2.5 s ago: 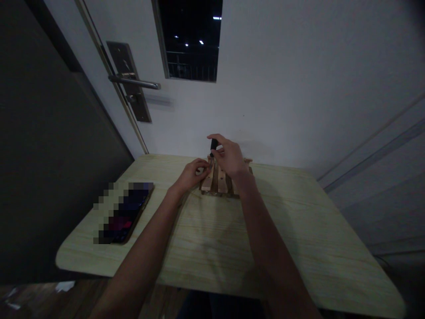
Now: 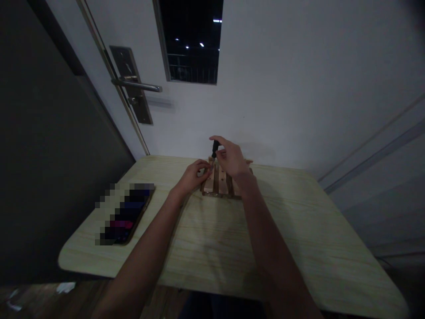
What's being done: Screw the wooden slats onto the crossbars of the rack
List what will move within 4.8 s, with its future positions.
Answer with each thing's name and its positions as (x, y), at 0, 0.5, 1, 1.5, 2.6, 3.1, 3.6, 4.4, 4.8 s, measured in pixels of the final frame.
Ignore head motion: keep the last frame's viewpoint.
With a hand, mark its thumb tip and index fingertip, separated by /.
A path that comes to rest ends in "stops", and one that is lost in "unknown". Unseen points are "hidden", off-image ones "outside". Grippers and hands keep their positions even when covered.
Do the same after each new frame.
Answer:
right hand: (221, 153)/(209, 140) (216, 152)/(208, 140) (214, 154)/(210, 143) (218, 154)/(208, 138) (214, 150)/(211, 145) (213, 151)/(209, 139) (216, 151)/(211, 142) (215, 151)/(209, 142) (213, 150)/(206, 143)

